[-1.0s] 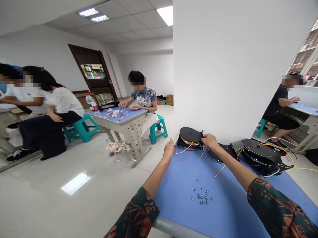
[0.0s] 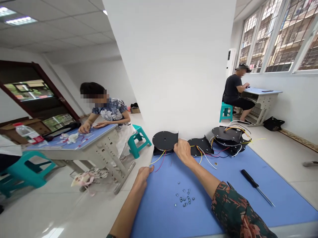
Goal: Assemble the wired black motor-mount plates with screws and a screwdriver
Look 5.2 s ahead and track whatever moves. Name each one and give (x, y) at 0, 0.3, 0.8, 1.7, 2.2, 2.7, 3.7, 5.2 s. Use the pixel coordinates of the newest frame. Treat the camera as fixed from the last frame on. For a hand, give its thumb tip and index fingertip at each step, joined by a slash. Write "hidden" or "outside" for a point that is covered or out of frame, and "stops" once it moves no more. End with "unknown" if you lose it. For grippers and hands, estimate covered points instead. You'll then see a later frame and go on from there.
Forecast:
black wired motor-mount plate: (199, 146) (199, 146) (199, 146) (198, 147) (204, 156) (214, 175) (223, 178) (226, 181)
black-handled screwdriver: (255, 186) (255, 186) (255, 186) (255, 186) (255, 186) (260, 185) (273, 184) (234, 156)
left hand: (154, 166)/(151, 168) (153, 166)/(151, 167) (156, 161)/(154, 164) (194, 153)/(193, 148) unknown
right hand: (178, 144)/(178, 144) (178, 143)/(178, 144) (177, 141)/(179, 140) (211, 148)/(211, 147) (222, 158)/(218, 158) (239, 163)/(237, 164) (266, 171)/(261, 167) (232, 149)/(231, 148)

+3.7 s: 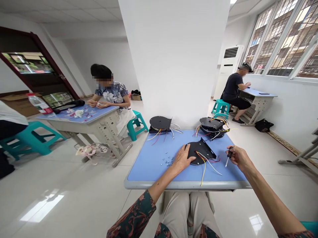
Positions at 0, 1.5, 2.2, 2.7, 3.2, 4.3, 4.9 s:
black-handled screwdriver: (229, 156) (208, 138) stops
left hand: (194, 158)/(189, 144) (199, 146)/(204, 141) (199, 147)/(205, 143) (202, 146)/(206, 145) stops
right hand: (229, 149)/(227, 147) (209, 133)/(209, 132) (207, 134)/(207, 133) (207, 134)/(202, 132) (204, 135)/(204, 134) (203, 135)/(203, 135) (209, 138)/(204, 134)

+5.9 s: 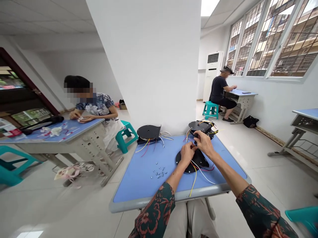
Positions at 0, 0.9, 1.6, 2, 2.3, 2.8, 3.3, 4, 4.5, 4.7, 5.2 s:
black-handled screwdriver: (195, 141) (198, 141) (205, 153) (206, 154) (205, 154) (204, 154) (204, 154) (204, 154) (202, 151) stops
left hand: (195, 147)/(195, 148) (195, 146)/(196, 146) (197, 157)/(201, 157) (198, 157)/(202, 158) (199, 158)/(202, 158) (199, 158)/(203, 158) (198, 158)/(203, 159) (198, 158)/(203, 158) (200, 157)/(204, 159) (200, 157)/(204, 159) (201, 158)/(201, 161)
right hand: (196, 139)/(192, 135) (200, 138)/(196, 134) (209, 150)/(204, 147) (209, 150)/(205, 147) (208, 150)/(202, 148) (208, 150)/(202, 148) (207, 150)/(201, 149) (206, 151)/(200, 150) (202, 147)/(197, 145) (201, 147)/(201, 144) (203, 148)/(201, 147)

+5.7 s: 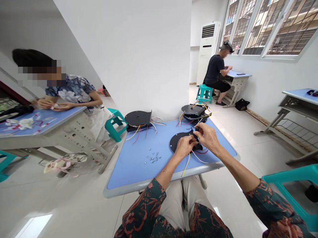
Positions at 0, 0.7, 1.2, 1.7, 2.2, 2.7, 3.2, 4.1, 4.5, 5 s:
left hand: (197, 142)/(195, 145) (198, 142)/(195, 145) (195, 142)/(196, 145) (197, 142)/(196, 144) (198, 142)/(197, 143) (196, 145)/(196, 146) (197, 145)/(196, 149) (199, 147)/(199, 149) (197, 145)/(198, 148) (195, 150)/(196, 149)
right hand: (195, 132)/(194, 130) (195, 133)/(192, 130) (197, 132)/(194, 129) (200, 134)/(193, 128) (195, 132)/(197, 131) (197, 135)/(187, 130) (196, 137)/(192, 135) (200, 134)/(198, 136) (196, 133)/(198, 134) (199, 133)/(192, 134)

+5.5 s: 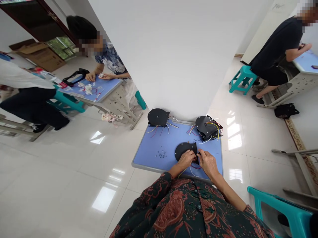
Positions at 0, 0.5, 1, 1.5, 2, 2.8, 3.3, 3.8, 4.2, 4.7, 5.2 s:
black-handled screwdriver: (198, 155) (198, 152) (198, 151) (195, 153) (199, 155) (206, 154) (203, 155) (201, 155) (201, 155) (198, 148) (187, 141)
left hand: (195, 158)/(195, 160) (193, 157)/(197, 154) (195, 154)/(194, 156) (194, 155)/(195, 157) (195, 156)/(195, 156) (165, 145)/(166, 146) (182, 145)/(184, 145) (191, 144)/(192, 145) (191, 143)/(193, 144) (163, 149)/(163, 150) (158, 154)/(161, 152)
right hand: (198, 154)/(198, 151) (202, 152)/(198, 151) (200, 152)/(200, 154) (197, 155)/(193, 154) (199, 154)/(198, 153) (204, 154)/(205, 153) (202, 154)/(202, 153) (201, 155)/(200, 153) (201, 155)/(200, 153) (197, 148)/(197, 147) (187, 140)/(186, 138)

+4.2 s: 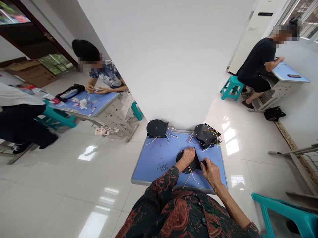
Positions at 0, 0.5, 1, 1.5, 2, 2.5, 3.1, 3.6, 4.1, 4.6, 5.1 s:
black wired motor-mount plate: (188, 161) (187, 160) (186, 160) (187, 161) (192, 160) (192, 160) (193, 165) stops
black-handled screwdriver: (203, 163) (199, 156) (187, 150) (192, 150) (200, 163) (204, 153) (209, 159) (208, 161) (208, 160) (207, 160) (204, 157)
left hand: (192, 152)/(193, 152) (163, 161)/(163, 162) (159, 166)/(161, 163) (179, 167)/(177, 158) (183, 162)/(183, 152) (203, 175)/(201, 171) (192, 177)/(191, 177) (200, 164)/(202, 160) (201, 163)/(202, 160) stops
right hand: (203, 163)/(202, 161) (198, 157)/(198, 155) (188, 149)/(187, 147) (193, 150)/(195, 149) (205, 164)/(206, 164) (205, 153)/(206, 153) (211, 160)/(211, 158) (210, 162)/(209, 161) (210, 162)/(208, 160) (208, 160)/(206, 159) (206, 158)/(204, 159)

